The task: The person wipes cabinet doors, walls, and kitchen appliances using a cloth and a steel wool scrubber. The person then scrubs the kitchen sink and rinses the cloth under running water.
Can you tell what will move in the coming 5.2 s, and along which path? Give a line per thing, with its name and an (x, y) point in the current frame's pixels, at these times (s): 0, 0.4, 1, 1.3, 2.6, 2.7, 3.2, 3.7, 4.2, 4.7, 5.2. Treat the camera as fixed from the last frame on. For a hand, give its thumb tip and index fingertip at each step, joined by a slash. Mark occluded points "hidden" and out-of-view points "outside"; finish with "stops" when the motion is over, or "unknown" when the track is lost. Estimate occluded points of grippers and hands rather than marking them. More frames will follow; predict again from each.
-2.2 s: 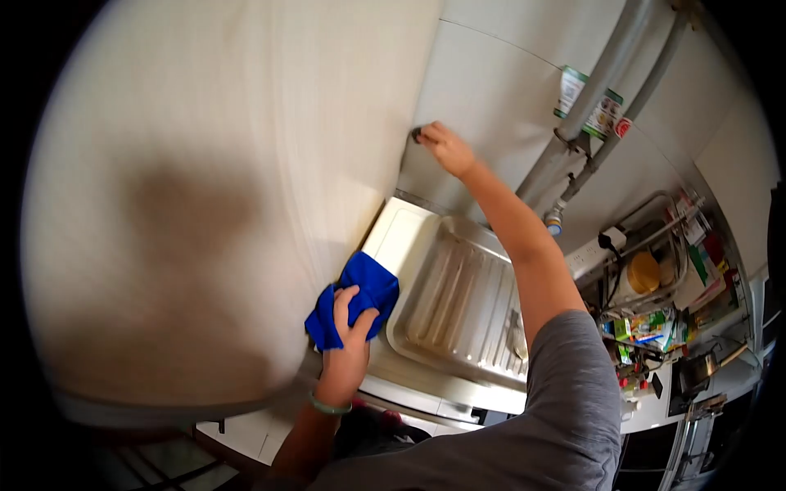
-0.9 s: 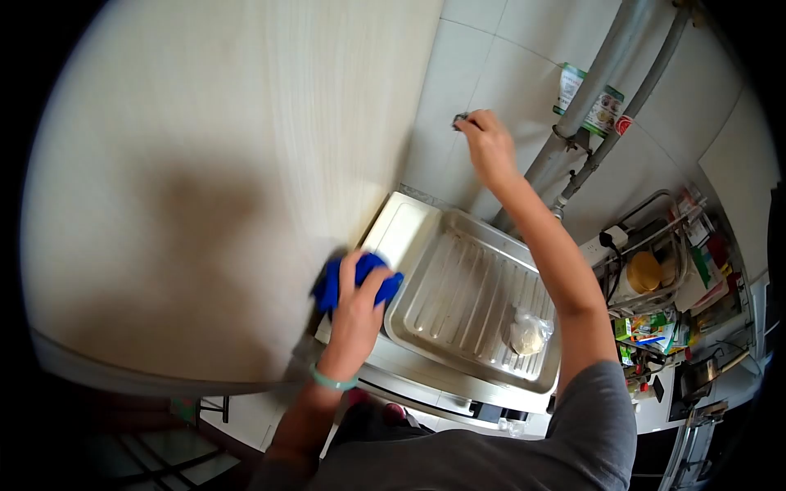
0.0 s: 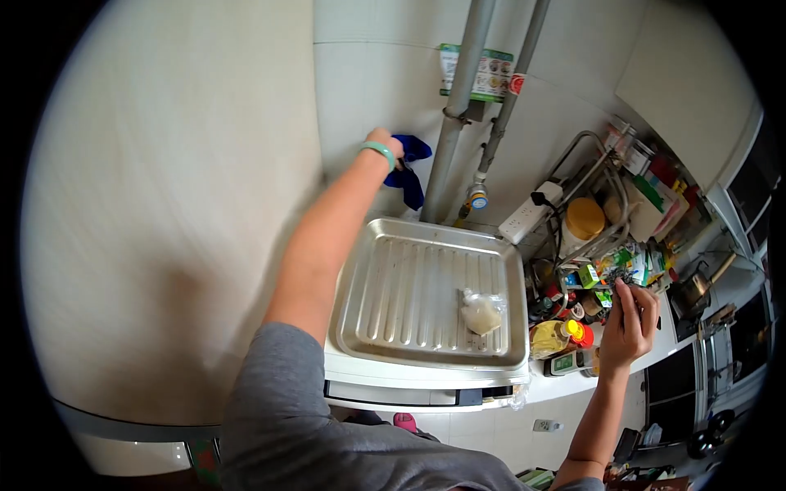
blue cloth: (407, 166) (397, 84) (437, 2) (650, 138) (666, 1) (667, 1) (659, 0) outside outside hidden hidden
steel wool scrubber: (618, 280) (637, 348) (644, 393) (653, 408) hidden hidden hidden hidden (652, 431) (651, 421) (649, 417)
left hand: (400, 148)/(396, 149) (368, 61)/(385, 69) outside (656, 103)/(650, 84) (681, 4)/outside (681, 4)/outside unknown
right hand: (622, 296)/(623, 283) (633, 358)/(639, 347) (637, 401)/(646, 398) (648, 415)/(654, 413) (647, 432)/(653, 425) (646, 433)/(652, 426) unknown

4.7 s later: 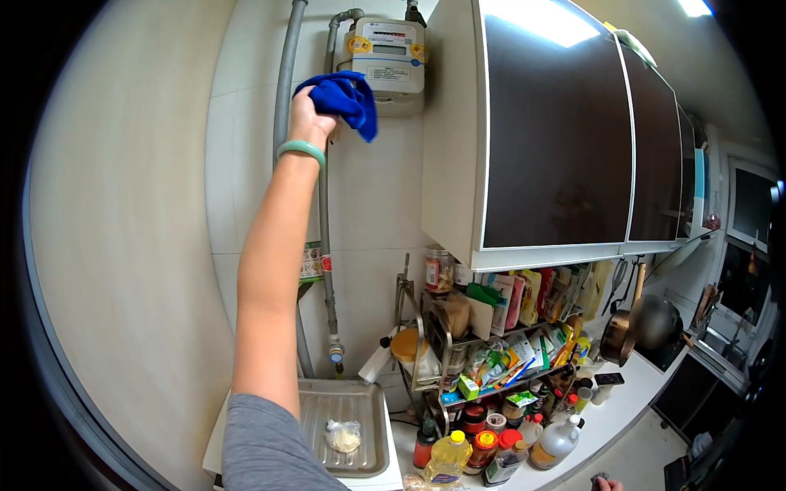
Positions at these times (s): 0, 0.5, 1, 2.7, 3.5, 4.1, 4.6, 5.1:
blue cloth: (345, 101) (351, 65) (390, 77) (324, 110) (465, 301) (656, 411) (608, 434) (619, 399)
steel wool scrubber: (599, 480) (596, 478) (597, 483) hidden outside (663, 488) outside (670, 452)
left hand: (315, 86)/(323, 80) (374, 83)/(371, 50) (402, 85)/(402, 73) (334, 121)/(344, 97) (450, 308)/(453, 270) (653, 415)/(663, 380) (609, 437)/(609, 421) (630, 402)/(625, 392)
right hand: (599, 486)/(602, 477) (595, 483)/(598, 474) (595, 488)/(599, 479) (570, 479)/(572, 470) outside outside/(665, 487) outside (668, 454)/(671, 451)

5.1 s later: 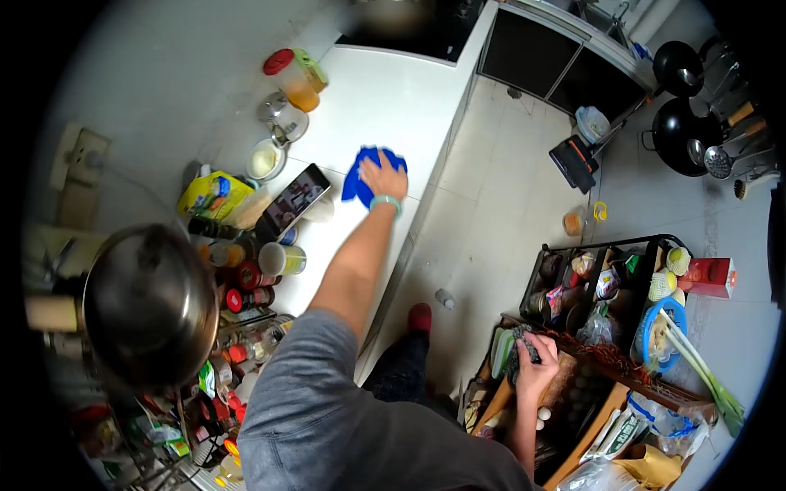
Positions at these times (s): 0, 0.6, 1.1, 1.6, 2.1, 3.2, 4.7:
blue cloth: (372, 173) (398, 167) (408, 166) (403, 166) (385, 149) (504, 30) (572, 18)
steel wool scrubber: (527, 341) (477, 318) (494, 301) (512, 281) (530, 260) (602, 59) outside
clear soap pump bottle with green label: (445, 298) (445, 298) (447, 298) (464, 295) (526, 251) (588, 57) outside
left hand: (401, 167)/(378, 152) (411, 185)/(421, 165) (403, 185)/(417, 167) (400, 186)/(416, 165) (400, 158)/(398, 133) (504, 33)/(495, 21) (575, 23)/(582, 23)
right hand: (522, 345)/(529, 338) (470, 316)/(476, 307) (441, 318)/(445, 300) (459, 313)/(458, 303) (526, 256)/(528, 247) (601, 53)/(599, 55) outside

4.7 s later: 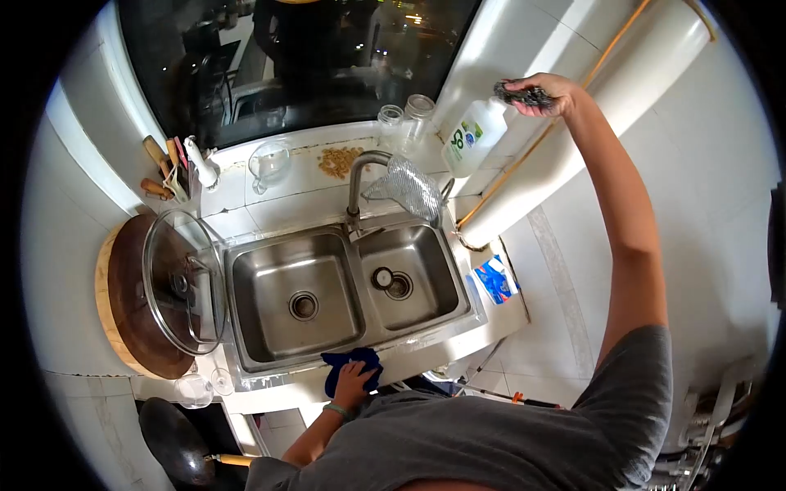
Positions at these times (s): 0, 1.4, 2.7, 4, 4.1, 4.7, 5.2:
blue cloth: (352, 367) (435, 332) (306, 339) (265, 352) (267, 355) stops
steel wool scrubber: (526, 96) hidden hidden (310, 315) (311, 318) (315, 319) (297, 309)
clear soap pump bottle with green label: (473, 136) (441, 126) stops
curved metal faucet: (366, 162) (366, 162) (307, 220) (301, 233) stops
left hand: (365, 386)/(375, 369) (435, 348)/(448, 332) (295, 335)/(291, 324) (261, 353)/(252, 339) (262, 356)/(253, 342) stops
right hand: (506, 89)/(501, 92) (391, 256)/(381, 228) (324, 259)/(321, 245) (305, 306)/(302, 304) (305, 309)/(302, 308) (307, 310)/(304, 317) (293, 296)/(293, 301)

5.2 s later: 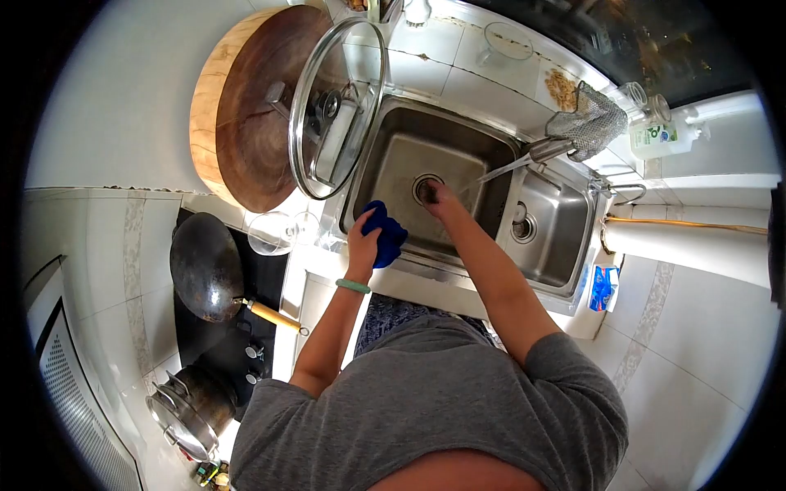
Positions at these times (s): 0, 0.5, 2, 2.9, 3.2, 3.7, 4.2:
blue cloth: (383, 233) (383, 234) hidden (436, 207) (442, 205) (431, 202) (426, 195)
steel wool scrubber: (427, 194) (446, 215) (445, 214) (509, 231) (507, 249) (517, 252) (517, 252)
right hand: (431, 179)/(426, 183) (443, 204)/(437, 207) (445, 204)/(436, 205) (516, 238)/(520, 227) (515, 255)/(518, 242) (437, 182)/(436, 192) (422, 191)/(435, 191)

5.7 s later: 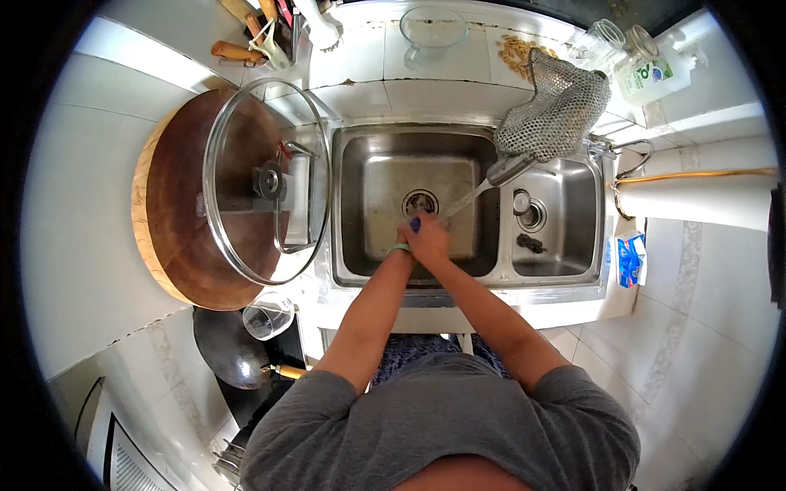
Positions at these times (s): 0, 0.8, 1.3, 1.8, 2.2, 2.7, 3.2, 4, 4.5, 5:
blue cloth: (415, 225) (410, 234) (415, 230) (423, 239) (415, 234) (419, 231) (412, 234) (422, 237) (424, 236) (415, 234)
left hand: (419, 209)/(432, 210) (420, 240)/(410, 228) (395, 223)/(400, 232) (408, 217)/(403, 226) (415, 222)/(410, 222) (406, 225)/(410, 223) (407, 218)/(422, 219) (405, 212)/(405, 221) (412, 224)/(409, 230) (397, 208)/(395, 211)
right hand: (406, 223)/(419, 212) (413, 223)/(418, 233) (427, 231)/(427, 223) (439, 230)/(446, 225) (418, 225)/(423, 223) (435, 222)/(432, 223) (395, 243)/(417, 230) (430, 230)/(432, 218) (436, 257)/(449, 245) (428, 249)/(432, 223)

